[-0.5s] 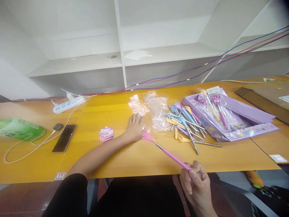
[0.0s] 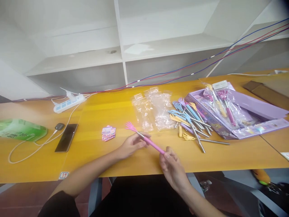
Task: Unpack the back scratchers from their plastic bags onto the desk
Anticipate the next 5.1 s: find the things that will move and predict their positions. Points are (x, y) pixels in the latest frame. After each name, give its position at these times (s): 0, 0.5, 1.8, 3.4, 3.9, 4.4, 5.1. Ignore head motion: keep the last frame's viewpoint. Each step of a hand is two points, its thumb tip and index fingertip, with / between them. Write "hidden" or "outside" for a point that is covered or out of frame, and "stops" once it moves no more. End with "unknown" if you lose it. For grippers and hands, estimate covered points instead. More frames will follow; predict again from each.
pink back scratcher: (147, 140) (152, 144) (156, 152) (188, 110) (180, 113) stops
pink back scratcher: (228, 108) (228, 108) (228, 108) (228, 108) (225, 108) (145, 130) (121, 157)
clear plastic bag: (227, 105) (227, 105) (227, 105) (227, 105) (225, 105) (144, 129) (122, 153)
left hand: (145, 139)/(148, 135) (142, 145)/(139, 150) (149, 139)/(155, 141) (152, 144)/(162, 161) (154, 145)/(161, 161) (143, 131)/(144, 123) (132, 131)/(133, 135)
right hand: (167, 155)/(171, 161) (141, 139)/(144, 149) (154, 142)/(149, 144) (190, 105)/(197, 108) (225, 108)/(229, 109) unknown

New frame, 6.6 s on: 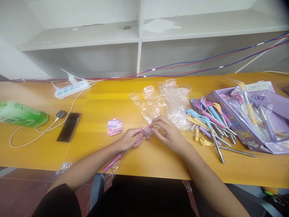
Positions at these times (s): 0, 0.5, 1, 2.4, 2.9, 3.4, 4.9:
pink back scratcher: (121, 154) (118, 158) (119, 157) (134, 140) (133, 141) (133, 141) (200, 149)
clear plastic bag: (154, 105) (154, 105) (152, 105) (157, 110) (156, 106) (157, 103) hidden
clear plastic bag: (124, 153) (119, 159) (119, 158) (134, 142) (133, 143) (133, 143) (153, 101)
small pink label card: (147, 131) (131, 121) (115, 126) stops
pile of empty clear bags: (177, 105) (177, 105) (177, 105) (172, 107) (169, 106) (170, 103) (176, 102)
left hand: (146, 133)/(149, 137) (146, 134)/(149, 136) (146, 134)/(149, 134) (148, 113)/(149, 111) (144, 114)/(147, 111) (143, 113)/(145, 112) (141, 77)/(143, 76)
right hand: (153, 129)/(150, 129) (132, 116)/(133, 119) (144, 113)/(143, 103) (179, 99)/(174, 95) (147, 113)/(152, 102) (150, 106)/(154, 96) (224, 174)/(217, 170)

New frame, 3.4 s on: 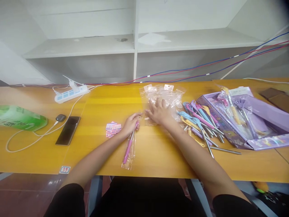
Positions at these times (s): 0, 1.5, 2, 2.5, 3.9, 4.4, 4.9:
pink back scratcher: (131, 142) (192, 148) (205, 146) (155, 139) (176, 133) (169, 199) (157, 148)
clear plastic bag: (131, 145) (149, 105) (155, 101) (153, 105) stops
left hand: (140, 116)/(142, 115) (138, 83)/(140, 82) (154, 87)/(153, 83) (152, 140)/(150, 142) (163, 138)/(162, 138) (151, 191)/(147, 192) (161, 138)/(157, 150)
right hand: (147, 109)/(150, 100) (213, 169)/(208, 167) (226, 164)/(218, 163) (177, 140)/(176, 148) (187, 125)/(180, 136) unknown

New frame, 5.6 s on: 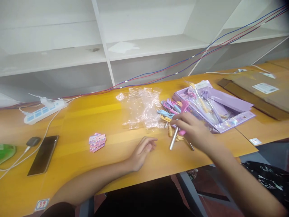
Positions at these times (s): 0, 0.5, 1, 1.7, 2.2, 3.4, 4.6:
pink back scratcher: (178, 127) (177, 108) hidden hidden hidden hidden hidden
bunch of multicolored back scratcher parts: (172, 112) (172, 112) (172, 112) (172, 112) (172, 112) (175, 114) (177, 115)
left hand: (151, 145)/(157, 140) (151, 144)/(154, 147) (153, 145)/(155, 147) (173, 155)/(175, 154) (200, 151)/(199, 147) (181, 131)/(179, 132) (168, 145)/(169, 134)
right hand: (177, 126)/(169, 125) (182, 105)/(173, 105) (182, 104)/(184, 103) (204, 141)/(198, 138) (205, 150)/(204, 150) (185, 115)/(184, 115) (183, 136)/(183, 135)

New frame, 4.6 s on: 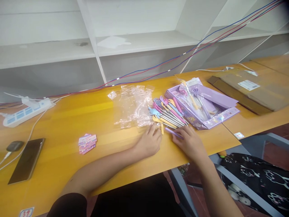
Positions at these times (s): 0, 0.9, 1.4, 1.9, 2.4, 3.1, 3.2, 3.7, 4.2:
yellow back scratcher: (190, 96) (190, 96) (189, 95) (199, 89) (115, 144) (99, 161) (98, 159) (96, 159) (96, 158)
clear plastic bag: (189, 93) (189, 93) (187, 93) (197, 86) (98, 154) (92, 156) (92, 153) (87, 152) (86, 152)
small purple-pink label card: hidden hidden hidden hidden (102, 119) (118, 125) (118, 125) (119, 127) (120, 127)
purple back scratcher handle: (173, 133) (174, 114) hidden hidden hidden hidden hidden hidden hidden
left hand: (159, 143)/(161, 132) (166, 146)/(169, 133) (167, 147)/(170, 139) (165, 139)/(170, 135) (111, 125)/(118, 122) (117, 133)/(122, 134) (117, 133)/(122, 135) (121, 138)/(125, 139) (120, 137)/(124, 142)
right hand: (174, 134)/(173, 133) (171, 116)/(171, 115) (193, 101)/(195, 100) (197, 101)/(196, 101) (128, 160)/(124, 155) (119, 129)/(119, 122) (120, 129)/(119, 126) (124, 130)/(122, 132) (122, 132)/(121, 129)

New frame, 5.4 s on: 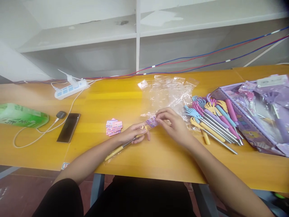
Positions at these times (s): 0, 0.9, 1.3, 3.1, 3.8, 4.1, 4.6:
yellow back scratcher: (126, 145) (124, 147) (121, 132) (217, 155) (167, 149) (166, 151) (179, 177)
clear plastic bag: (128, 143) (126, 145) (119, 122) (152, 96) (164, 100) stops
small purple-pink label card: (153, 122) (115, 125) stops
left hand: (148, 130)/(155, 125) (142, 122)/(145, 134) (107, 93)/(122, 106) (152, 72)/(149, 72) (166, 147)/(162, 146) (166, 153)/(157, 150) (181, 177)/(164, 183)
right hand: (158, 119)/(157, 121) (133, 112)/(131, 113) (132, 166)/(135, 149) (236, 188)/(221, 187) (193, 160)/(191, 174) (186, 146)/(193, 160) (201, 162)/(212, 175)

